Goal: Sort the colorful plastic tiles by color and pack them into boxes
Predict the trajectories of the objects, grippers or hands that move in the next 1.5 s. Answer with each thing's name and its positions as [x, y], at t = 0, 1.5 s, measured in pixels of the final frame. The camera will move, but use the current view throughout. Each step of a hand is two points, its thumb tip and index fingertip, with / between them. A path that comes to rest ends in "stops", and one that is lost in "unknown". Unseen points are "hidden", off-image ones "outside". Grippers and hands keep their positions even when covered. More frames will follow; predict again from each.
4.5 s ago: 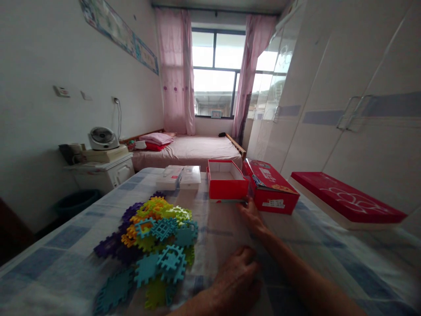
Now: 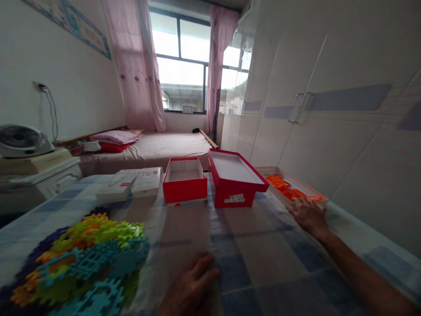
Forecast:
shallow white box tray: [288, 187] [147, 264]
bunch of orange tiles: [287, 187] [180, 239]
left hand: [207, 294]/[220, 274] [114, 310]/[126, 299]

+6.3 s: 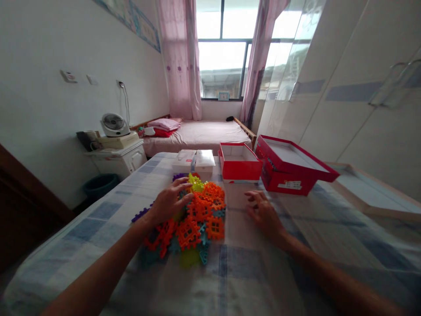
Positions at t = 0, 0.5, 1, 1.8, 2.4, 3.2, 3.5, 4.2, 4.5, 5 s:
pile of colorful plastic tiles: [186, 218] [188, 214] [188, 215] [195, 220] [201, 218] [204, 224] [200, 226] [215, 219] [224, 225] [223, 222]
left hand: [193, 194]/[194, 186] [173, 188]/[177, 185] [171, 182]/[169, 179] [226, 210]/[232, 195] [211, 177]/[209, 178] [234, 215]/[237, 201] [159, 231]/[153, 202] [202, 224]/[191, 190] [235, 211]/[234, 186] [192, 184]/[187, 178]
right hand: [250, 205]/[245, 193] [233, 187]/[230, 182] [237, 199]/[235, 192] [244, 203]/[239, 193] [245, 201]/[241, 192] [252, 194]/[249, 188] [250, 194]/[248, 189] [248, 195]/[247, 189] [252, 193]/[247, 189] [257, 192]/[251, 189]

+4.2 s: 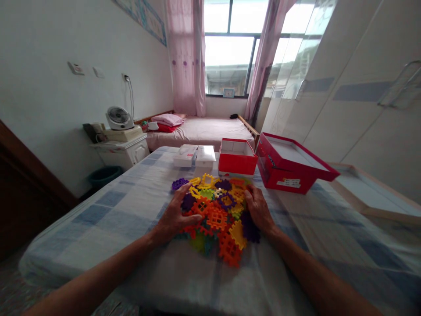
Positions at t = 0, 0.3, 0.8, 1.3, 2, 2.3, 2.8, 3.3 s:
pile of colorful plastic tiles: [214, 212] [222, 218] [221, 215] [220, 216] [224, 218] [224, 216] [227, 216] [228, 215]
solid yellow square tile: [237, 234] [237, 234] hidden hidden hidden hidden [242, 207] [252, 228]
left hand: [201, 215]/[192, 183] [233, 204]/[233, 181] [193, 178]/[188, 172] [209, 182]/[206, 177] [273, 244]/[277, 222] [257, 278]/[266, 257] [236, 200]/[239, 188] [204, 259]/[221, 216]
right hand: [247, 191]/[246, 185] [250, 189]/[246, 185] [256, 188]/[250, 185] [254, 188]/[250, 184] [260, 186]/[251, 188] [263, 186]/[252, 185] [269, 185]/[254, 184] [269, 185]/[256, 184]

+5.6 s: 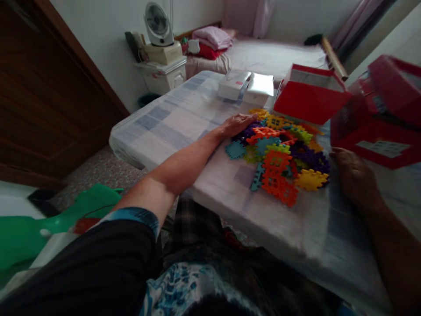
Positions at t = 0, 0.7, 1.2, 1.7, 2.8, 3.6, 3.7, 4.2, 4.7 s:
solid yellow square tile: [311, 180] [311, 180] [311, 180] [311, 180] [341, 167] [319, 195] [325, 190] [349, 193] [349, 193]
bunch of purple tiles: [317, 162] [317, 162] [317, 162] [317, 162] [317, 162] [341, 171] [342, 171] [348, 171] [358, 180]
left hand: [257, 115]/[258, 124] [248, 107]/[246, 130] [254, 103]/[253, 120] [254, 98]/[254, 118] [257, 102]/[254, 119] [258, 103]/[254, 120] stops

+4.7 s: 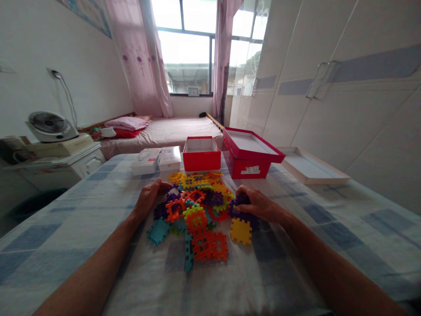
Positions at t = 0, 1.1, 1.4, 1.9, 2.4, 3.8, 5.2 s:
bunch of purple tiles: [242, 209] [296, 197] stops
purple window tile: [214, 197] [213, 199] [221, 200] [228, 205] [227, 208] [291, 192] [291, 192]
right hand: [237, 209]/[237, 201] [212, 196]/[214, 188] [216, 203]/[218, 196] [227, 204]/[224, 200] [226, 213]/[223, 201] [254, 181]/[249, 176] [226, 188]/[221, 183]

